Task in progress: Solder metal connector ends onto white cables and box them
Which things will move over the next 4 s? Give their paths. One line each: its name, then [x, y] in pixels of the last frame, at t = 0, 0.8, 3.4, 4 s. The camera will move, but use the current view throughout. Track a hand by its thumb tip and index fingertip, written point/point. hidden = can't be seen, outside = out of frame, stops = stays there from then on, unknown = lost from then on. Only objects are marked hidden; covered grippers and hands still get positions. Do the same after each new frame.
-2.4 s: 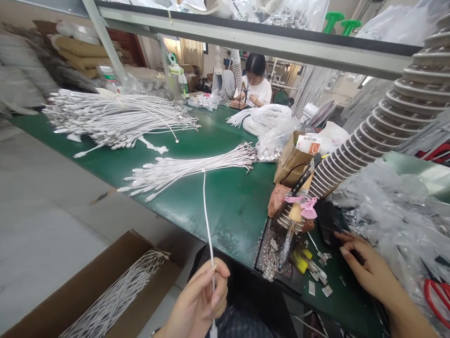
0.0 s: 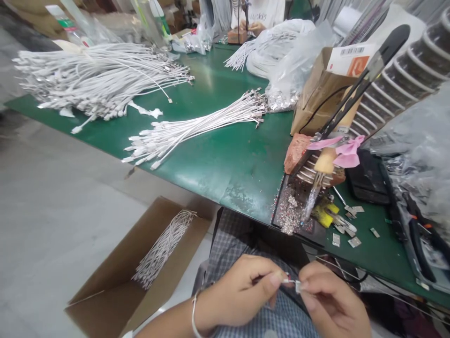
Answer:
white cable with metal connector: [287, 281] [287, 278] [267, 271] [265, 273]
red-handled scissors: hidden hidden [310, 297] [299, 298]
left hand: [285, 277]/[291, 297] [288, 279]/[289, 291] [282, 269]/[274, 280] [283, 272]/[273, 282]
right hand: [304, 294]/[302, 294] [302, 285]/[301, 284] [297, 318]/[303, 297] [299, 306]/[298, 307]

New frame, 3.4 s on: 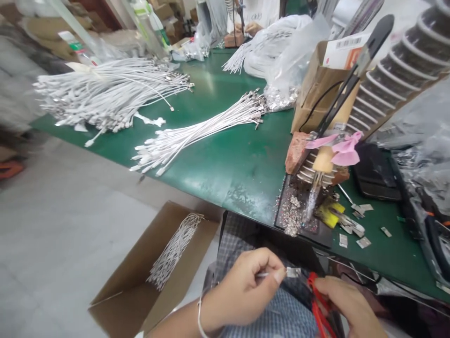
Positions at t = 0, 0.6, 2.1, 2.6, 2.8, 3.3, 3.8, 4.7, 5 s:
white cable with metal connector: [271, 274] [268, 277] [280, 266] [283, 271] [286, 275] [284, 284] [280, 276] [280, 240] [281, 235]
red-handled scissors: [318, 300] [306, 301] [297, 305] hidden hidden hidden hidden hidden hidden
thin solder wire: hidden hidden hidden hidden hidden [293, 269] [298, 260] [308, 244] [307, 238]
left hand: [286, 272]/[279, 283] [286, 276]/[278, 286] [277, 278]/[285, 284] [279, 282]/[283, 285] [281, 283]/[281, 282] [300, 292]/[289, 291] [295, 283]/[288, 286] [301, 243]/[286, 243] [301, 240]/[288, 238]
right hand: [304, 322]/[310, 301] [306, 310]/[305, 311] [277, 307]/[286, 313] unknown

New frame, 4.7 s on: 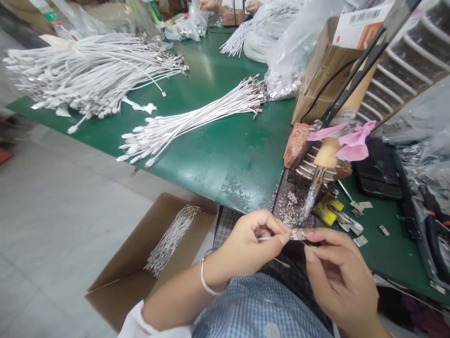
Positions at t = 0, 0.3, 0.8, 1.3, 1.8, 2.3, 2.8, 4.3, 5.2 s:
white cable with metal connector: [274, 238] [275, 233] [275, 232] [274, 231] [273, 232] [273, 232] [272, 239] [274, 253] [270, 251]
thin solder wire: [302, 243] [302, 237] [301, 234] [299, 235] [299, 235] [298, 235] [300, 245] hidden hidden
left hand: [296, 242]/[280, 241] [296, 239]/[282, 236] [296, 235]/[283, 234] [293, 234]/[283, 234] [293, 235]/[283, 235] [292, 234]/[283, 236] [291, 241]/[281, 244] [293, 254]/[290, 267] [286, 252]/[284, 264]
right hand: [310, 252]/[307, 255] [308, 243]/[305, 245] [307, 240]/[304, 242] [305, 240]/[303, 242] [304, 239]/[302, 242] [305, 240]/[303, 242] [309, 252]/[306, 256] [306, 258]/[302, 260] [302, 258]/[294, 251]

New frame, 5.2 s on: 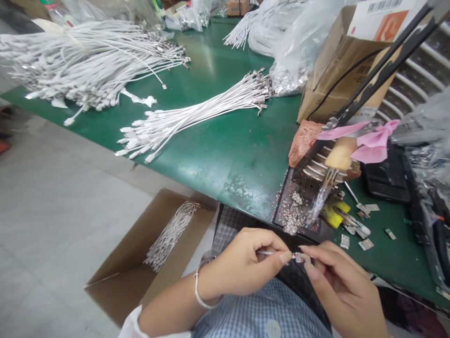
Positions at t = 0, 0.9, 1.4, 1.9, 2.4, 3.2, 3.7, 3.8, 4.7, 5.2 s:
white cable with metal connector: [274, 253] [274, 249] [277, 237] [277, 230] [277, 230] [276, 233] [275, 241] [275, 244] [282, 257] [282, 259]
thin solder wire: hidden [309, 258] [309, 246] [309, 238] [309, 237] [303, 243] [305, 252] [306, 254] hidden hidden
left hand: [291, 255]/[288, 267] [290, 252]/[288, 263] [294, 240]/[289, 249] [296, 233]/[288, 240] [299, 234]/[290, 242] [297, 239]/[286, 247] [296, 246]/[287, 255] [295, 246]/[287, 257] [293, 261]/[290, 269] [292, 263]/[293, 272]
right hand: [308, 262]/[299, 254] [323, 271]/[314, 266] [314, 254]/[318, 260] [314, 246]/[318, 255] [312, 244]/[315, 252] [309, 250]/[310, 257] [313, 260]/[313, 270] [314, 259]/[315, 269] [304, 263]/[307, 272] [307, 261]/[307, 272]

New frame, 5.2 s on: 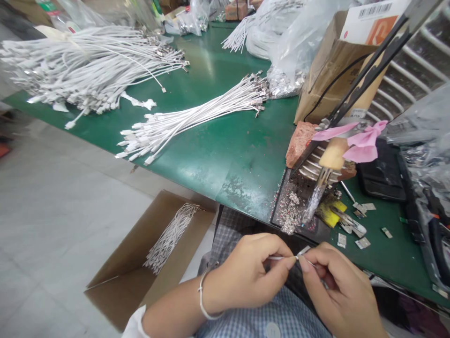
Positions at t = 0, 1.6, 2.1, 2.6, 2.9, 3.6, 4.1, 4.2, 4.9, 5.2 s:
white cable with metal connector: [279, 258] [279, 257] [285, 259] [282, 268] [282, 269] [280, 265] [280, 266] [277, 264] [251, 261] [251, 264]
red-handled scissors: hidden hidden [351, 301] [303, 292] [302, 295] [300, 289] [296, 289] [292, 285] [265, 283] [266, 287]
left hand: [290, 263]/[290, 271] [285, 259]/[269, 267] [291, 261]/[277, 266] [291, 273]/[280, 275] [293, 274]/[280, 277] [287, 270]/[277, 274] [286, 270]/[276, 273] [279, 266]/[273, 273] [245, 269]/[252, 275] [246, 273]/[253, 279]

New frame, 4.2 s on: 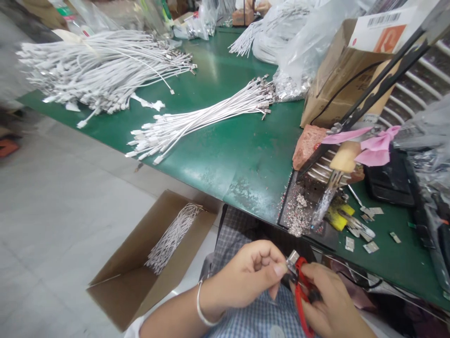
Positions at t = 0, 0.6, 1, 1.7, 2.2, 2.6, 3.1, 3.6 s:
white cable with metal connector: [285, 265] [259, 261] [259, 264] [263, 268] [283, 269] [302, 282] [292, 282] [290, 274]
red-handled scissors: [299, 286] [271, 284] [274, 288] hidden hidden hidden hidden hidden
left hand: [288, 266]/[281, 274] [253, 268]/[259, 275] [255, 273]/[261, 279] [258, 275]/[267, 282] [282, 275]/[288, 282] [305, 285]/[305, 302] [318, 292]/[303, 303] [307, 285]/[307, 296]
right hand: [300, 284]/[296, 280] [256, 286]/[261, 288] [267, 296]/[265, 293] unknown

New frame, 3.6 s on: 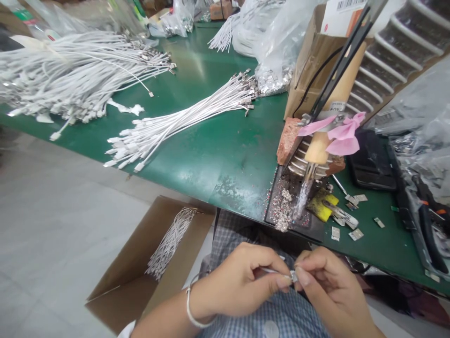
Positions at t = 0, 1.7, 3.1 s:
white cable with metal connector: [276, 272] [260, 255] [253, 257]
thin solder wire: hidden [399, 251] [412, 232]
left hand: [292, 282]/[293, 292] [278, 261]/[262, 261] [270, 262]/[257, 263]
right hand: [302, 268]/[300, 277] [374, 185]/[372, 191] [405, 177]/[400, 188]

